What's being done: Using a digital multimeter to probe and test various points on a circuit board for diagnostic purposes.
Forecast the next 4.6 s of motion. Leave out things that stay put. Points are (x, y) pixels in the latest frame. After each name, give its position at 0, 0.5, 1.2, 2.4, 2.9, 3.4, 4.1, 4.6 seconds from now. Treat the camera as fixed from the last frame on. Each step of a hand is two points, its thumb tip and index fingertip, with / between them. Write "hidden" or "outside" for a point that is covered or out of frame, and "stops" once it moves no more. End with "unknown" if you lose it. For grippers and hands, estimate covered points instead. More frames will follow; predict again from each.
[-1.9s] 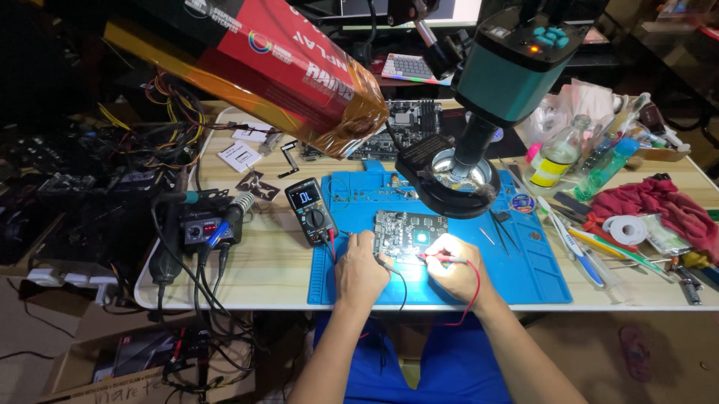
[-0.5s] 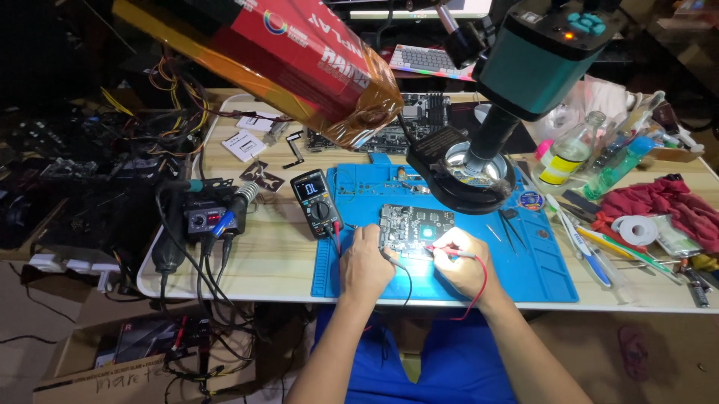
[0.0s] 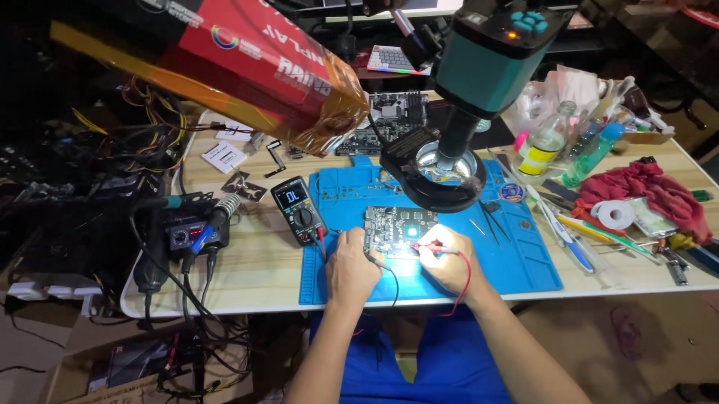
black multimeter probe: (371, 257) (370, 257) (369, 250) (388, 259) (396, 264) stops
left hand: (370, 254)/(362, 236) (370, 254)/(362, 235) (374, 249)/(366, 221) (401, 256)/(398, 254) (406, 262)/(400, 259) (404, 260)/(397, 262) stops

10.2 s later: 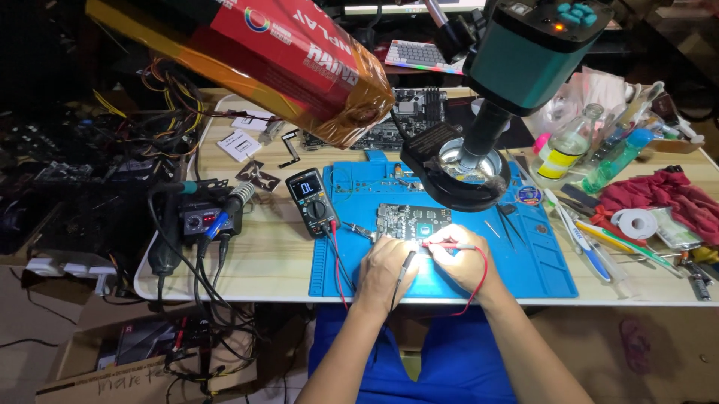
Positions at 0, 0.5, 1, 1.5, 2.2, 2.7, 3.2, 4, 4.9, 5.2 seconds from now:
black multimeter probe: (408, 259) (403, 258) (395, 253) (393, 252) (392, 251) (394, 252) (396, 254) (403, 258) stops
left hand: (416, 256)/(410, 257) (414, 254)/(407, 252) (401, 253)/(404, 242) (400, 254)/(402, 242) (402, 247)/(402, 241) (404, 249)/(403, 243) (405, 250)/(405, 248) (416, 256)/(409, 255) stops

